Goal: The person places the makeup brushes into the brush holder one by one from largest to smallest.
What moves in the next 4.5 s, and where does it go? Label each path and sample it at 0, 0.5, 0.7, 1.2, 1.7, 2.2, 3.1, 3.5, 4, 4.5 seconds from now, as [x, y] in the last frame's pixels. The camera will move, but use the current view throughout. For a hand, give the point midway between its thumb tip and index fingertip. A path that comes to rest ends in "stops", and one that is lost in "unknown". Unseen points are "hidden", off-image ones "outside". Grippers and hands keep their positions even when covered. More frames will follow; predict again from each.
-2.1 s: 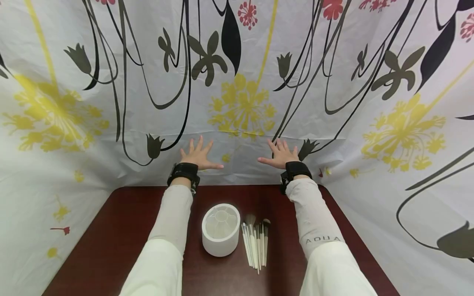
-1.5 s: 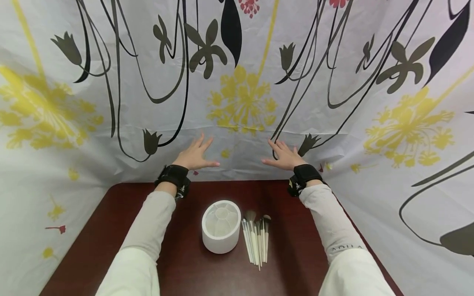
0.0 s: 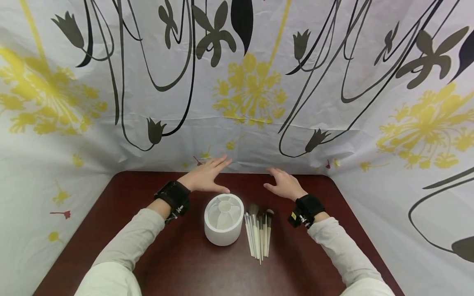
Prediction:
left hand: [232, 176] [235, 186] [235, 189] [236, 197] [236, 205] [238, 210] [238, 215] stops
right hand: [268, 179] [265, 190] [263, 193] [260, 200] [258, 207] [257, 211] [255, 219] [255, 221] stops

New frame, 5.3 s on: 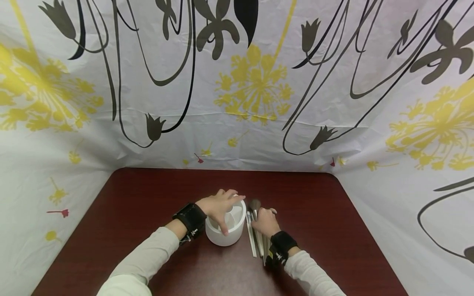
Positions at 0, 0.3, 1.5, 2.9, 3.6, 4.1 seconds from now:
large fluffy powder brush: [258, 224] [259, 222] [255, 226] [258, 215] [259, 203] [257, 197]
right hand: [261, 223] [260, 221] [259, 227] [259, 213] [262, 201] [262, 198]

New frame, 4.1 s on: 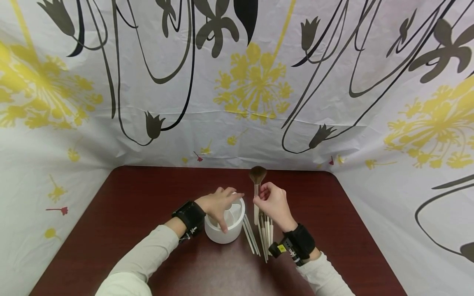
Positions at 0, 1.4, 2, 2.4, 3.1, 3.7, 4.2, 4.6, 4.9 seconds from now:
large fluffy powder brush: [256, 195] [243, 186] [239, 189] [236, 193] [233, 199] [230, 196] stops
right hand: [261, 196] [247, 189] [244, 195] [242, 201] [241, 206] [248, 205] [266, 204] [275, 211] [277, 216]

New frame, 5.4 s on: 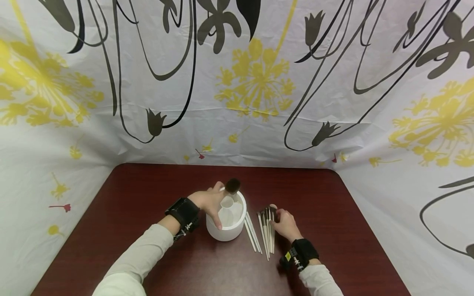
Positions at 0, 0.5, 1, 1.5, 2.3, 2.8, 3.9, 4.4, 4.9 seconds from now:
angled contour brush with black ferrule: [273, 228] [273, 228] [274, 228] [274, 227] [275, 221] [275, 212] [265, 201] [259, 197] [255, 195]
right hand: [276, 219] [277, 221] [278, 221] [279, 221] [280, 214] [279, 206] [270, 197] [264, 194] [259, 194]

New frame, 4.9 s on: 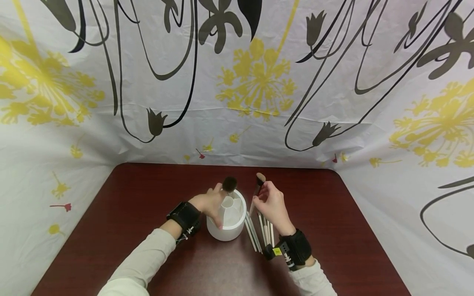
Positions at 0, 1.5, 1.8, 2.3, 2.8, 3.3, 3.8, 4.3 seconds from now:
angled contour brush with black ferrule: [256, 195] [242, 198] [239, 202] [239, 205] [239, 205] [236, 204] [237, 195] [237, 195]
right hand: [260, 194] [247, 198] [245, 201] [243, 204] [244, 206] [243, 206] [248, 203] [263, 204]

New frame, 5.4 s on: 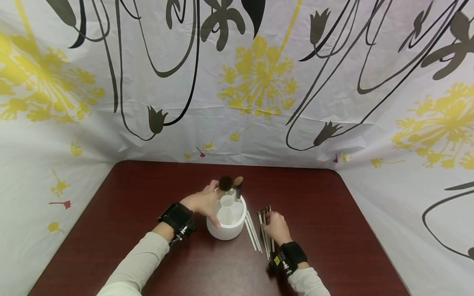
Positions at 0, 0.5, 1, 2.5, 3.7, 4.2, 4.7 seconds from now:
slim makeup brush with small dark tip: [270, 229] [269, 228] [269, 228] [270, 226] [265, 211] [263, 208] [255, 203]
right hand: [267, 222] [268, 220] [269, 220] [269, 218] [267, 203] [266, 200] [261, 197]

